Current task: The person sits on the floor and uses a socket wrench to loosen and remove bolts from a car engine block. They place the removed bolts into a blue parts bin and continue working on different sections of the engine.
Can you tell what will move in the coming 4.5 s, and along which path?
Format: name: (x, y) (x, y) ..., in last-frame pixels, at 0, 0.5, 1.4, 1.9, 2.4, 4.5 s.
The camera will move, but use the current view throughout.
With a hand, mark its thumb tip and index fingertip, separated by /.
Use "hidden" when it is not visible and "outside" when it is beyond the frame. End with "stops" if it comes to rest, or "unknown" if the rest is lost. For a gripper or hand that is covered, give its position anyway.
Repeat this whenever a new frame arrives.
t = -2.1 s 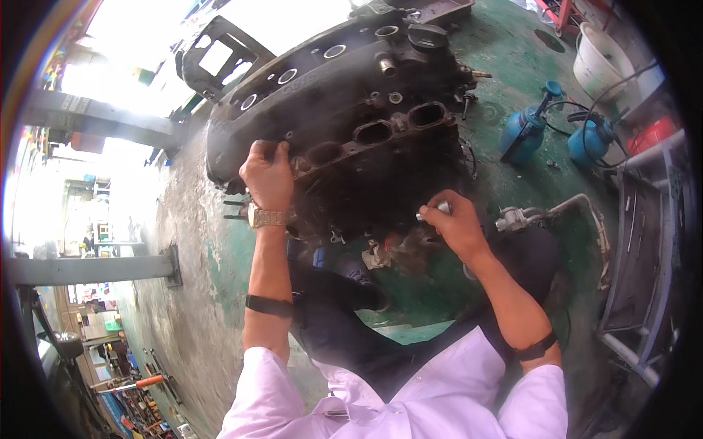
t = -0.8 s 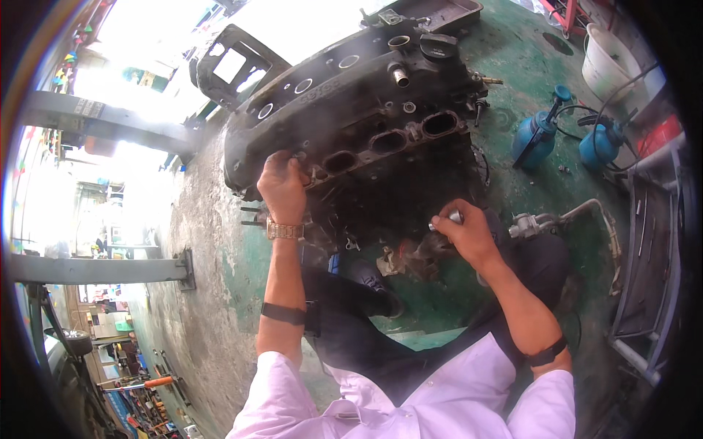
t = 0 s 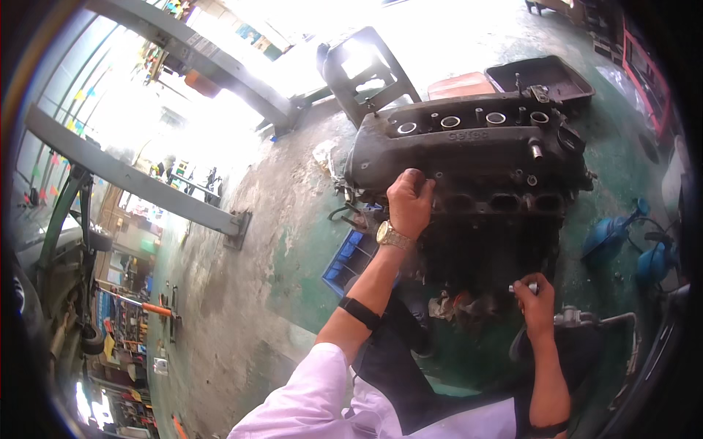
left hand: (431, 179)/(422, 176) (431, 179)/(425, 172) (429, 180)/(424, 177) (428, 178)/(422, 174) (420, 176)/(417, 180) (415, 181)/(416, 173)

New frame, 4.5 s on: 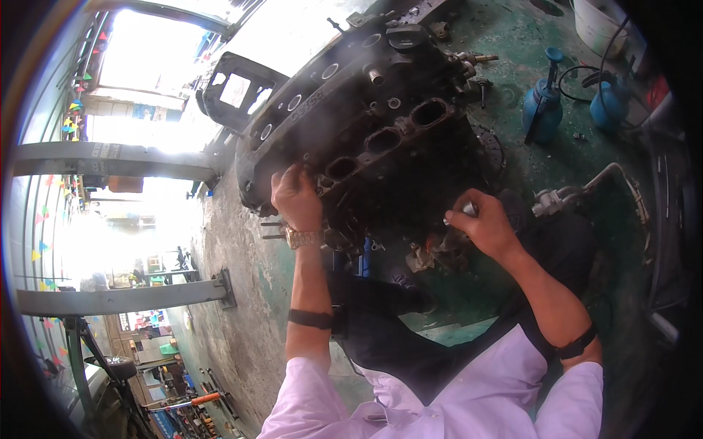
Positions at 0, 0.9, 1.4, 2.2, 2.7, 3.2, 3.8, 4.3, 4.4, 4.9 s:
left hand: (302, 171)/(299, 164) (304, 165)/(292, 169) (302, 166)/(294, 165) (298, 166)/(292, 167) (300, 168)/(295, 168) (309, 164)/(303, 168) stops

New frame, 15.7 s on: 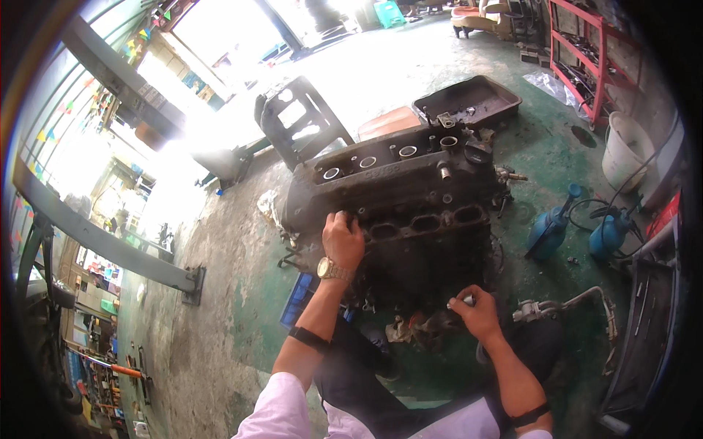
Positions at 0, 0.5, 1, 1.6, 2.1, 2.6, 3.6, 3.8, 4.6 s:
chrome ratchet wrench: (469, 300) (468, 300) (468, 300) (467, 300) (465, 301) (462, 301) (456, 302) stops
small chrome socket: (449, 305) (449, 306) (449, 306) (448, 306) (447, 306) (444, 307) (437, 307) (436, 309) (429, 307)
left hand: (355, 220)/(349, 217) (354, 218)/(348, 216) (354, 219)/(351, 217) (355, 219)/(345, 217) (354, 220)/(350, 219) (354, 220)/(350, 219) (436, 323)/(434, 307) (436, 321)/(436, 307) (430, 314)/(428, 305)

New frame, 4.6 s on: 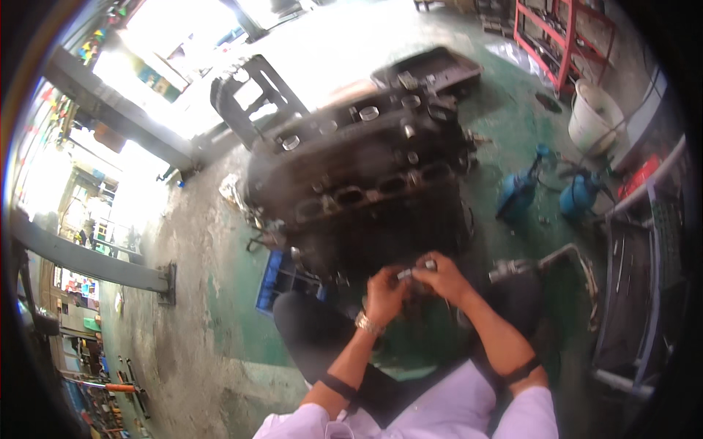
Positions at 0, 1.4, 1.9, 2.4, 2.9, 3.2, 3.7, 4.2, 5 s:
chrome ratchet wrench: (429, 264) (438, 265) (445, 285) (443, 285) (451, 285) (455, 287) (453, 228) (415, 240) (417, 237)
small chrome socket: (404, 273) (412, 283) (395, 277) (400, 282) (389, 276) (352, 257) (303, 233) (316, 205) (312, 187)
left hand: (406, 281)/(402, 271) (413, 286)/(408, 278) (395, 279)/(396, 272) (396, 281)/(398, 273) (385, 275)/(389, 269) (345, 257)/(352, 254) (300, 236)/(303, 228) (324, 202)/(318, 195) (315, 188)/(313, 185)
right hand: (414, 272)/(419, 268) (424, 261)/(424, 265) (442, 247)/(433, 252) (443, 247)/(434, 251) (443, 253)/(440, 252) (442, 258)/(440, 265) (443, 205)/(438, 209) (403, 217)/(398, 216) (405, 215)/(401, 216)

